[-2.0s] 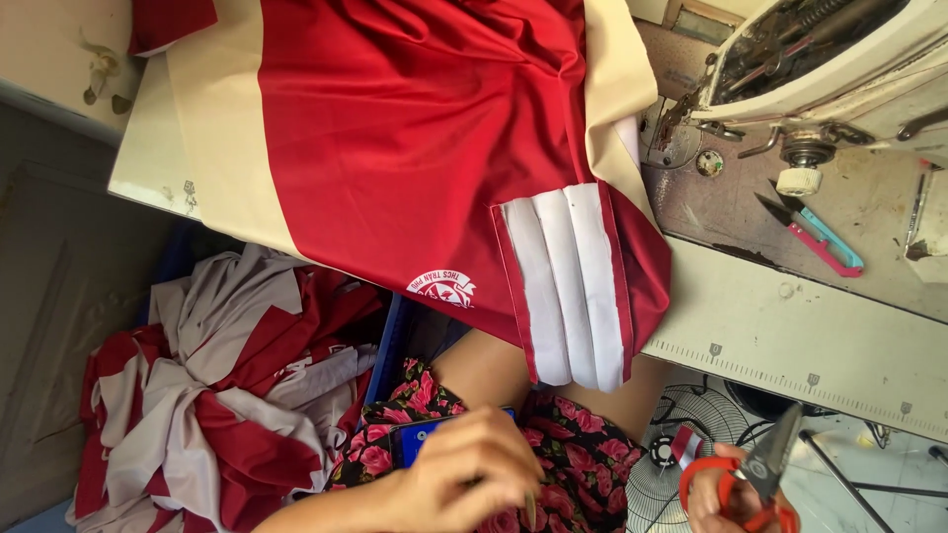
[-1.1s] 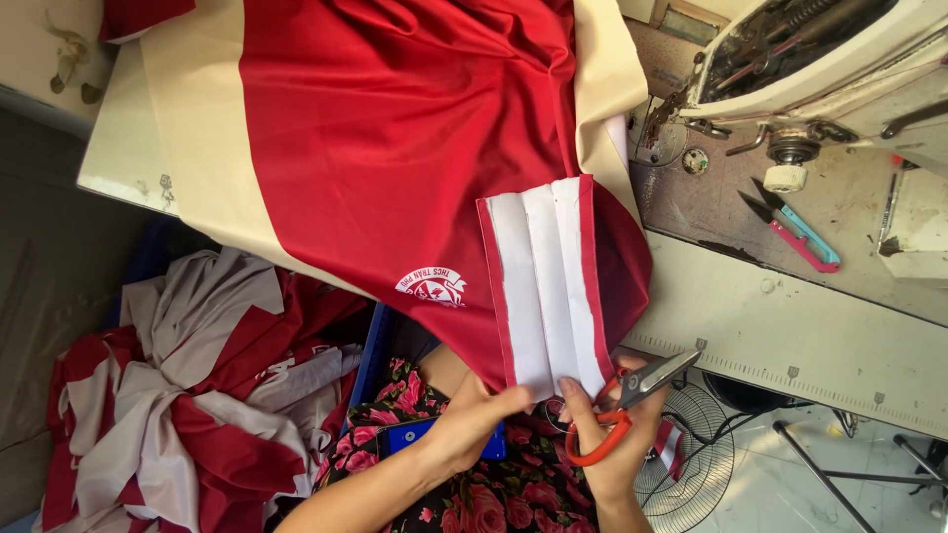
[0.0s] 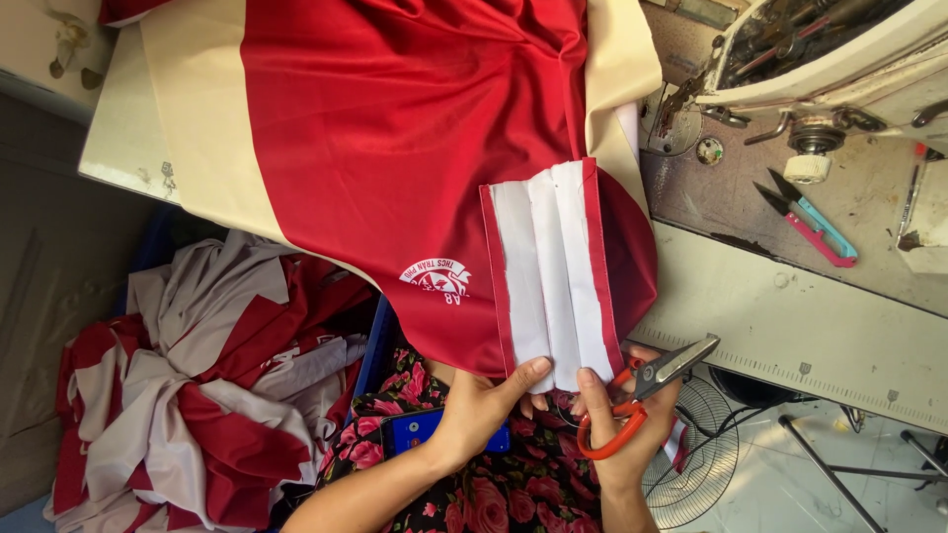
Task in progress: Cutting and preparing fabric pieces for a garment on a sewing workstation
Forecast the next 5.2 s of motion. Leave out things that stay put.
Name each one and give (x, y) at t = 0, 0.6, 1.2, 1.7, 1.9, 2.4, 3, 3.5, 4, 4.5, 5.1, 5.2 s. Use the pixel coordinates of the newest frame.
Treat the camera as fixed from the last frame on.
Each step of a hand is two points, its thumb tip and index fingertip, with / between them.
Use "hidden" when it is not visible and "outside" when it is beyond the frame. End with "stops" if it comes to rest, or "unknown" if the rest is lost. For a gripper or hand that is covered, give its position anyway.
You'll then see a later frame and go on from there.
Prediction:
orange-handled scissors: (637, 389) (629, 375) (665, 385) (665, 393) (656, 392) (639, 478) (606, 469) (607, 470) (612, 469) stops
left hand: (545, 362)/(543, 386) (546, 366)/(538, 373) (473, 323)/(507, 315) (557, 365)/(544, 345) (563, 372)/(555, 338) (581, 387)/(573, 400) (591, 390)/(546, 403) (593, 391)/(571, 404) (594, 393)/(577, 405) (597, 393)/(579, 405) (602, 394)/(598, 405) (604, 392)/(600, 407)
right hand: (584, 370)/(629, 354) (591, 380)/(628, 348) (597, 369)/(647, 348) (600, 369)/(658, 356) (598, 365)/(656, 355) (654, 484)/(620, 454) (587, 474)/(583, 431) (582, 479)/(588, 426) (589, 492)/(598, 429) (597, 502)/(599, 431) (609, 499)/(589, 434) (603, 492)/(592, 433)

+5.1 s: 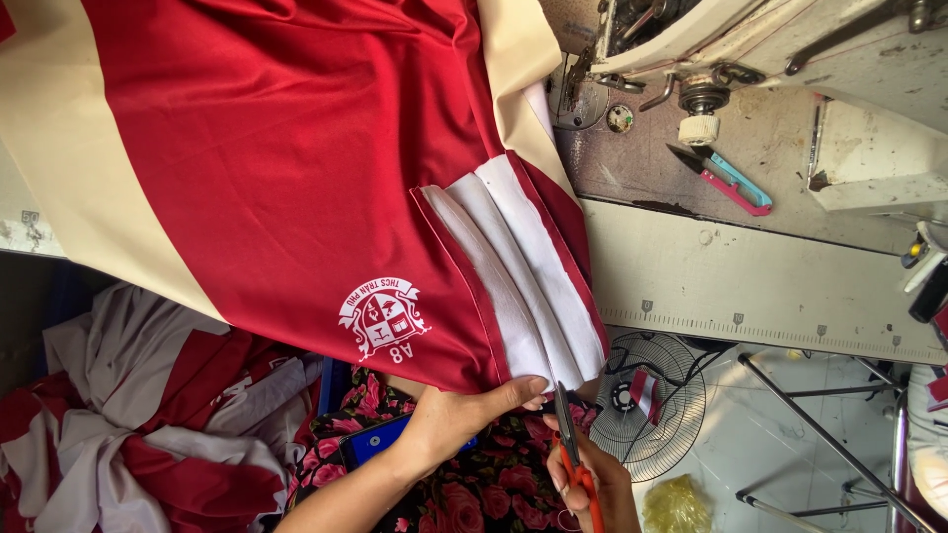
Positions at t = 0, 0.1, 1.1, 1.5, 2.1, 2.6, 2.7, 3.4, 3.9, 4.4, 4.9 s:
orange-handled scissors: (573, 452) (574, 452) (578, 456) (580, 456) (581, 453) (585, 458) (586, 458) (582, 459) (585, 459) (586, 456) (595, 457)
left hand: (541, 385)/(539, 396) (541, 383)/(541, 398) (544, 381)/(539, 401) (547, 382)/(540, 405) (549, 381)/(545, 404) (547, 382)/(546, 394) (547, 382)/(546, 396) (551, 384)/(545, 399) (551, 384)/(546, 400) (550, 383)/(546, 400) (555, 369)/(507, 393)
right hand: (568, 482)/(547, 419) (562, 476)/(550, 417) (555, 479)/(561, 413) (562, 493)/(572, 416) (575, 479)/(559, 421) (562, 471)/(567, 418) (565, 485)/(571, 416) (546, 478)/(584, 414) (566, 473)/(566, 421) (565, 493)/(577, 418) (585, 471)/(567, 416)

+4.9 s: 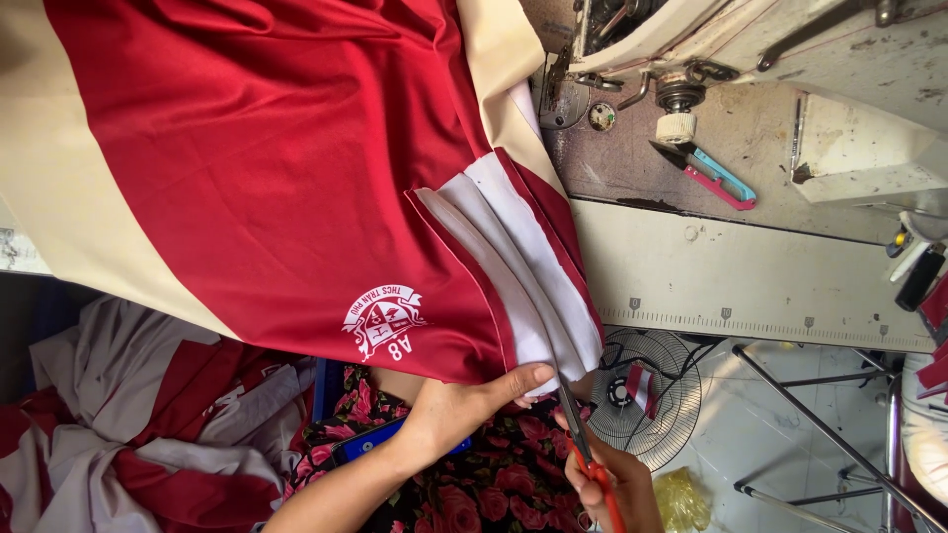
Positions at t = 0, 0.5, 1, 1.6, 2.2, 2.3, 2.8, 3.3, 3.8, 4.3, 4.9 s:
red and cream shirt with white placket: (296, 172) (295, 169) (318, 127) (313, 107) (304, 149) (305, 153) (298, 167) (305, 162) (311, 163) stops
orange-handled scissors: (587, 456) (592, 453) (669, 371) (754, 267) (602, 388) (611, 389) (594, 402) (599, 452) (570, 449) stops
left hand: (543, 370)/(495, 396) (531, 358)/(466, 373) (622, 264)/(583, 323) (620, 172)/(609, 246) (536, 355)/(525, 344) (534, 355)/(522, 340) (521, 352)/(512, 352) (533, 365)/(495, 380) (534, 371)/(505, 382) (534, 373)/(505, 385) (538, 378)/(520, 384)
right hand: (577, 470)/(558, 416) (563, 484)/(588, 411) (585, 365)/(689, 324) (672, 268)/(718, 234) (571, 366)/(592, 350) (573, 364)/(599, 349) (558, 371)/(576, 360) (575, 486)/(577, 426) (560, 472)/(543, 412) (562, 477)/(546, 410) (552, 480)/(548, 416)

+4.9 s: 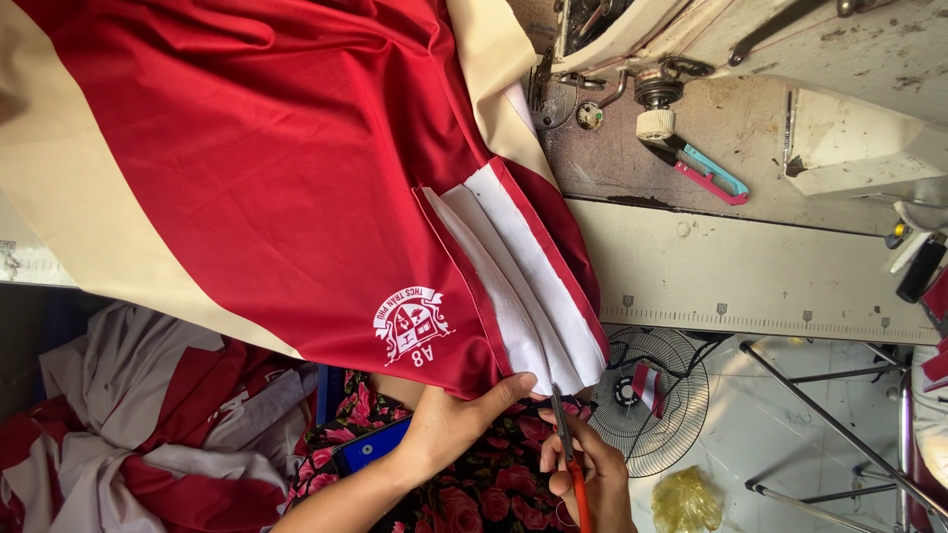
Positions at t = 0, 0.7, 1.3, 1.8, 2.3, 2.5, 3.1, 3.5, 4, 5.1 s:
red and cream shirt with white placket: (301, 175) (302, 177) (302, 180) (302, 184) (303, 186) (304, 188) (304, 188) (302, 186) (303, 190) (305, 194)
left hand: (530, 377)/(513, 383) (530, 376)/(504, 388) (529, 369)/(491, 389) (531, 373)/(505, 392) (532, 377)/(498, 396) (531, 377)/(490, 397) (532, 380)/(490, 398) (530, 381)/(494, 397) (529, 381)/(514, 391) (522, 368)/(509, 355)
right hand: (549, 479)/(546, 415) (553, 483)/(553, 414) (561, 482)/(544, 419) (552, 473)/(547, 413) (556, 474)/(546, 412) (557, 478)/(546, 413) (558, 476)/(544, 413) (561, 475)/(540, 415) (561, 472)/(543, 408) (538, 462)/(548, 403)

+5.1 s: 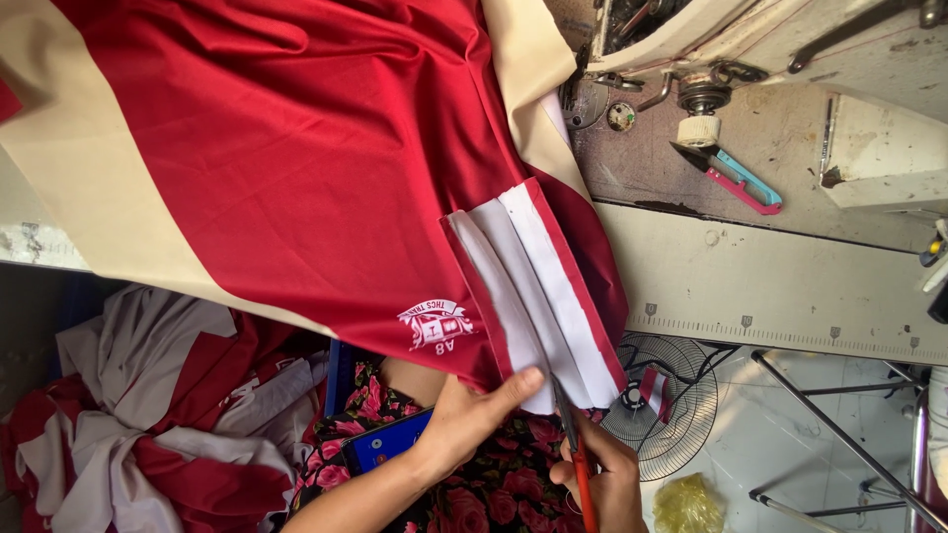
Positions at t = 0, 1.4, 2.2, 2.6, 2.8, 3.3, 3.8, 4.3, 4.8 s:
red and cream shirt with white placket: (327, 187) (328, 202) (329, 206) (330, 204) (332, 206) (330, 210) (331, 216) stops
left hand: (541, 373)/(526, 358) (541, 383)/(540, 363) (542, 387)/(544, 362) (522, 354)/(508, 315) (523, 361)/(505, 331) (528, 365)/(514, 330) (533, 371)/(519, 335) (532, 371)/(519, 335) (537, 376)/(525, 347)
right hand: (550, 467)/(562, 407) (572, 475)/(564, 458) (568, 470)/(564, 455) (558, 467)/(549, 428) (558, 467)/(547, 435) (570, 471)/(575, 471) stops

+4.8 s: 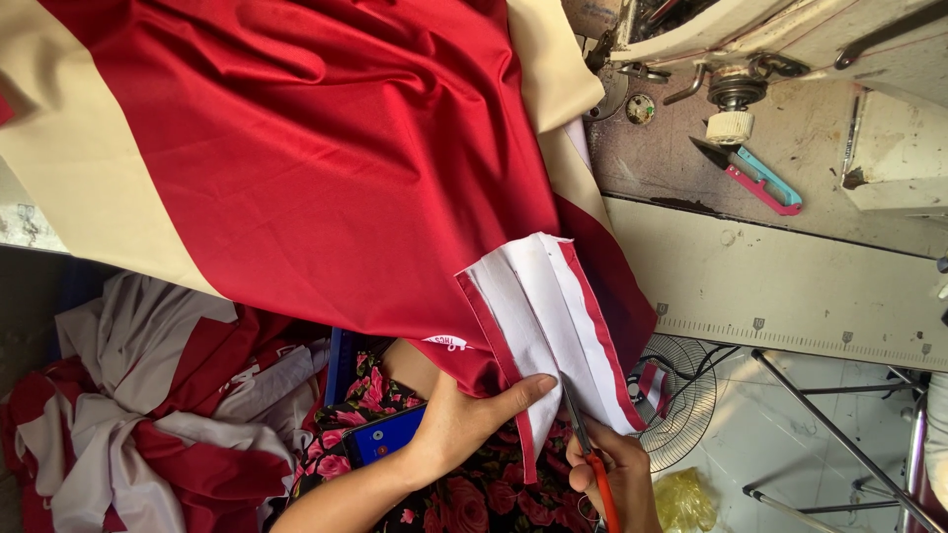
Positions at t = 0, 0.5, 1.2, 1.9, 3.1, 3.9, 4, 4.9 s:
red and cream shirt with white placket: (341, 212) (344, 216) (344, 215) (346, 219) (353, 222) stops
left hand: (548, 378)/(535, 347) (551, 385)/(536, 353) (540, 366)/(530, 346) (544, 371)/(531, 350) (551, 380)/(538, 360) (554, 386)/(542, 364) (555, 386)/(542, 364) (531, 347)/(517, 319)
right hand: (577, 470)/(578, 468) (579, 471)/(570, 455) (576, 468)/(555, 416) (578, 472)/(558, 429) (578, 469)/(567, 446) (582, 469)/(557, 418) (579, 464)/(557, 415) (573, 464)/(552, 408)

